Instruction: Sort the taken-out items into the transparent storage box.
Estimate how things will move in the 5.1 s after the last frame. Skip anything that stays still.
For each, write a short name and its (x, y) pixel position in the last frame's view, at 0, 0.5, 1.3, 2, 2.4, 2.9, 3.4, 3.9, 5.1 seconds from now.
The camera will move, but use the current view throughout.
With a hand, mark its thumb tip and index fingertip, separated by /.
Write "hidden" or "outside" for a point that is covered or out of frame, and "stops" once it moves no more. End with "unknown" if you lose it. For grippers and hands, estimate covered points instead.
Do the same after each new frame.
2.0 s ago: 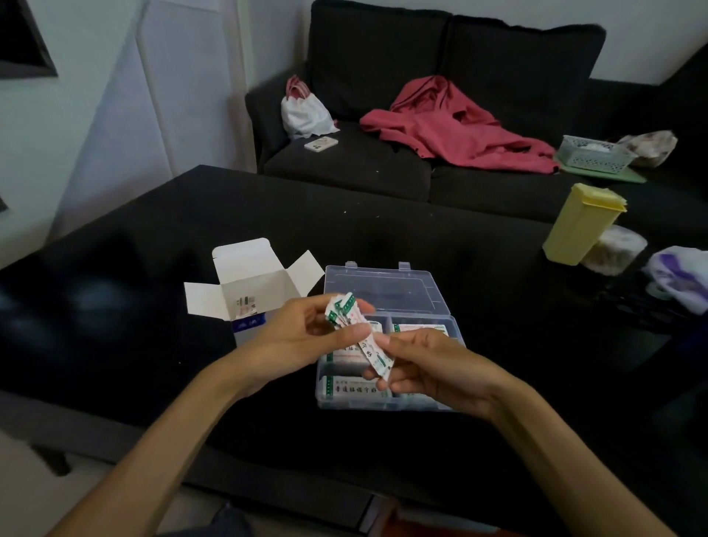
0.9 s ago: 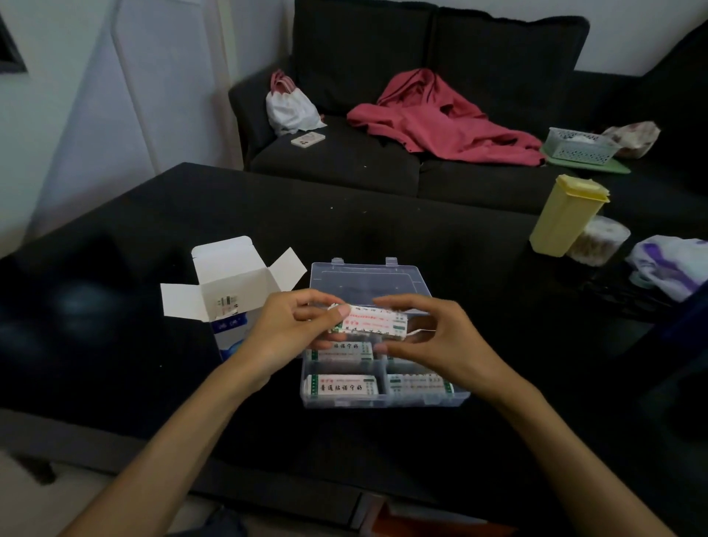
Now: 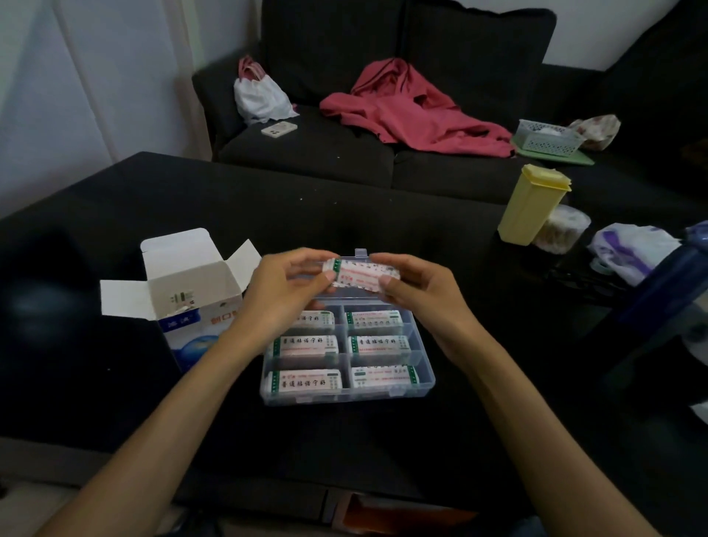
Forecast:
bunch of wrapped adhesive bandages: (363, 275) (315, 292) (335, 291) (375, 315) (377, 316) (378, 316) (378, 316) (375, 316) (353, 319)
left hand: (335, 271)/(340, 251) (290, 288)/(296, 272) (313, 289)/(315, 265) (344, 303)/(355, 289) (357, 308)/(361, 302) (351, 309)/(359, 299) (353, 309)/(360, 300) (352, 306)/(360, 297) (141, 302)/(153, 298)
right hand: (383, 276)/(372, 253) (340, 286)/(332, 274) (362, 285)/(356, 272) (390, 310)/(386, 305) (382, 294)/(388, 293) (405, 310)/(407, 301) (402, 305)/(403, 307) (378, 308)/(383, 303) (243, 320)/(206, 285)

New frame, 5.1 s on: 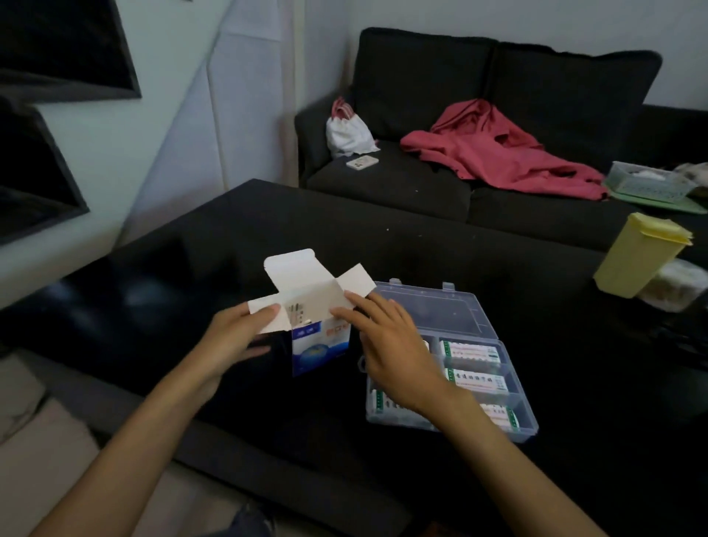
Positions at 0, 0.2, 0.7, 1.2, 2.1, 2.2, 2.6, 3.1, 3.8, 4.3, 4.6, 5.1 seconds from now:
white and blue cardboard bandage box: (314, 318) (323, 312) (332, 325) (336, 320) (339, 319) (333, 315) (331, 315) (329, 307) stops
bunch of wrapped adhesive bandages: hidden hidden hidden hidden (342, 333) (339, 319) (372, 288) (405, 300) (444, 305) (454, 341) (487, 357) (521, 369)
left hand: (278, 310)/(284, 308) (280, 306)/(286, 280) (312, 305)/(307, 297) (310, 303)/(309, 300) (312, 300)/(314, 294) (307, 293)/(309, 294) (297, 301)/(299, 279) (393, 309)/(374, 263) (425, 319)/(423, 310) (435, 336)/(443, 331) (465, 343)/(474, 346) (490, 385)/(492, 350)
right hand: (356, 337)/(330, 302) (353, 353)/(341, 334) (338, 349)/(341, 335) (324, 384)/(305, 332) (339, 340)/(341, 348) (345, 317)/(346, 329) (386, 287)/(377, 293) (407, 296)/(399, 302) (434, 305)/(419, 316) (457, 301)/(443, 280) (454, 324)/(450, 319) (506, 345)/(503, 337)

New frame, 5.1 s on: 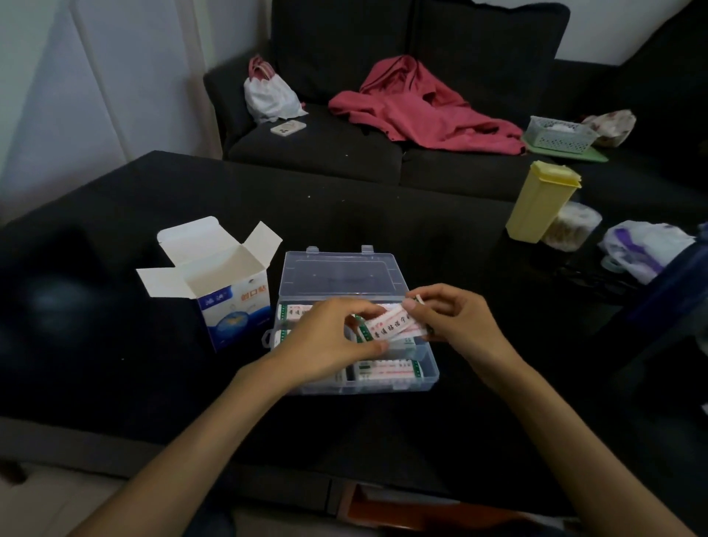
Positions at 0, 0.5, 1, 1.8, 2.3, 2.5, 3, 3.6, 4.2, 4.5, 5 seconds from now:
white and blue cardboard bandage box: (227, 286) (227, 286) (227, 286) (227, 286) (227, 286) (227, 286) (227, 286) (231, 294) (226, 306) stops
bunch of wrapped adhesive bandages: (389, 324) (395, 368) (397, 370) (391, 372) (391, 372) (389, 372) (364, 375) stops
left hand: (391, 343)/(394, 308) (376, 364)/(385, 350) (379, 364)/(383, 352) (378, 365)/(381, 352) (378, 366)/(382, 350) (375, 356)/(383, 343) (188, 274)/(123, 234) (174, 276)/(182, 274) (180, 283)/(187, 291) (180, 278)/(184, 285) (184, 288)/(189, 288)
right hand: (405, 301)/(403, 294) (403, 358)/(395, 351) (412, 344)/(413, 341) (414, 356)/(424, 351) (406, 356)/(415, 351) (398, 354)/(407, 351) (289, 300)/(282, 250) (258, 328)/(249, 315) (225, 337)/(207, 311) (213, 334)/(218, 317) (209, 335)/(209, 336)

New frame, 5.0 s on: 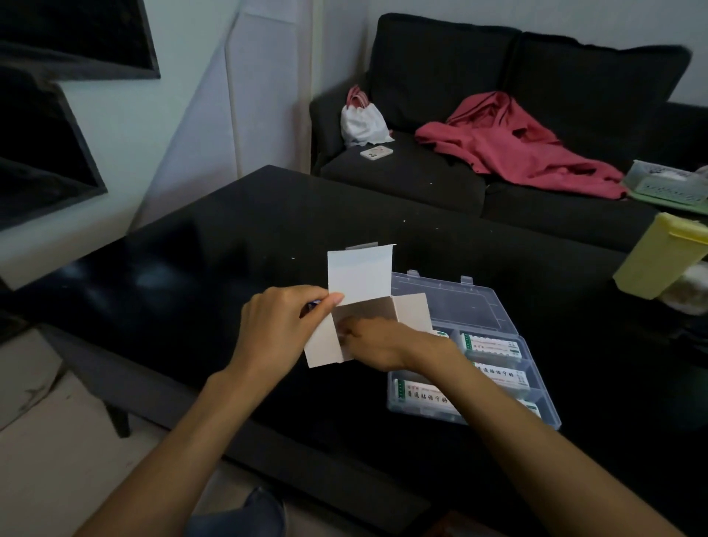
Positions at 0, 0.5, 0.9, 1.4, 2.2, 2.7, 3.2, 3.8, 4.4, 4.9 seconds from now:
white and blue cardboard bandage box: (363, 313) (357, 308) (347, 305) (345, 299) (353, 293) stops
bunch of wrapped adhesive bandages: hidden (348, 330) (358, 303) (416, 280) (455, 364) (457, 328) (449, 341) (453, 341) (440, 386) (432, 394)
left hand: (339, 296)/(337, 296) (327, 277)/(324, 283) (321, 270)/(324, 299) (317, 276)/(296, 251) (443, 328)/(450, 313) (426, 310)/(429, 299) (430, 335)/(441, 317) (435, 349)/(442, 315) (422, 375)/(428, 368) (411, 381)/(417, 374)
right hand: (337, 340)/(331, 340) (346, 355)/(338, 341) (355, 301)/(344, 309) (417, 275)/(401, 274) (442, 349)/(431, 355) (448, 340)/(453, 302) (452, 338)/(448, 323) (461, 349)/(452, 332) (451, 379)/(440, 370) (439, 382)/(434, 374)

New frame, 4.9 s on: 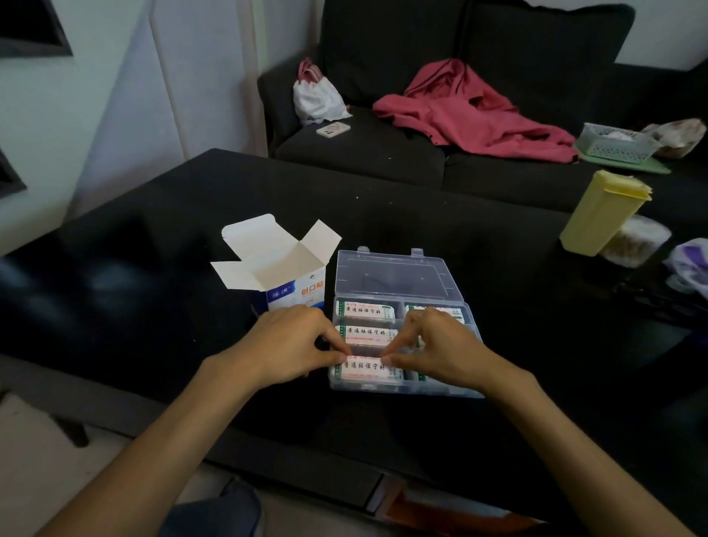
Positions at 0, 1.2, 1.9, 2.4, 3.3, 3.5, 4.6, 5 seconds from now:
white and blue cardboard bandage box: (288, 275) (288, 275) (288, 275) (288, 275) (285, 277) (285, 276) (300, 284) (304, 289)
left hand: (349, 357)/(357, 350) (353, 362)/(356, 352) (359, 358)/(364, 346) (358, 353)/(363, 345) (264, 283)/(217, 233) (266, 294)/(247, 264) (270, 275)/(268, 268) (273, 276)/(270, 270)
right hand: (378, 356)/(375, 348) (397, 359)/(400, 375) (478, 369)/(492, 379) (462, 363)/(462, 359) (330, 303)/(311, 249) (321, 315)/(303, 279) (283, 320)/(282, 293) (285, 329)/(292, 305)

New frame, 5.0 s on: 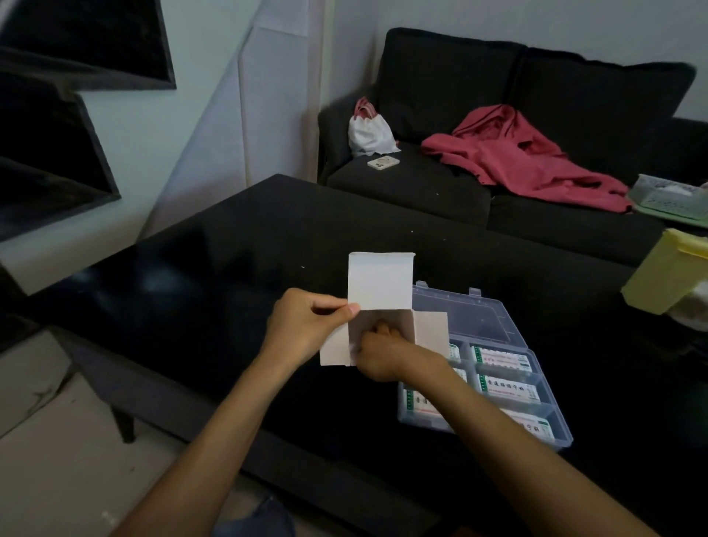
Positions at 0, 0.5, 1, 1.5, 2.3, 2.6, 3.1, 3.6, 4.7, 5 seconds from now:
white and blue cardboard bandage box: (379, 320) (380, 317) (366, 311) (347, 311) (353, 306) stops
bunch of wrapped adhesive bandages: hidden hidden (379, 331) (391, 314) (436, 395) (460, 329) (452, 345) (447, 379) (441, 408) (440, 408)
left hand: (358, 306)/(354, 299) (357, 304)/(352, 298) (344, 292)/(339, 290) (323, 272)/(310, 268) (425, 351)/(432, 348) (442, 344)/(443, 344) (433, 346)/(436, 338) (430, 377)/(439, 358) (420, 396)/(429, 384) (423, 397)/(429, 384)
right hand: (353, 355)/(357, 332) (347, 351)/(346, 366) (366, 340)/(354, 334) (394, 306)/(389, 300) (436, 383)/(422, 372) (464, 334)/(458, 328) (466, 338)/(459, 321) (463, 377)/(458, 369) (462, 389)/(457, 386) (455, 395)/(449, 392)

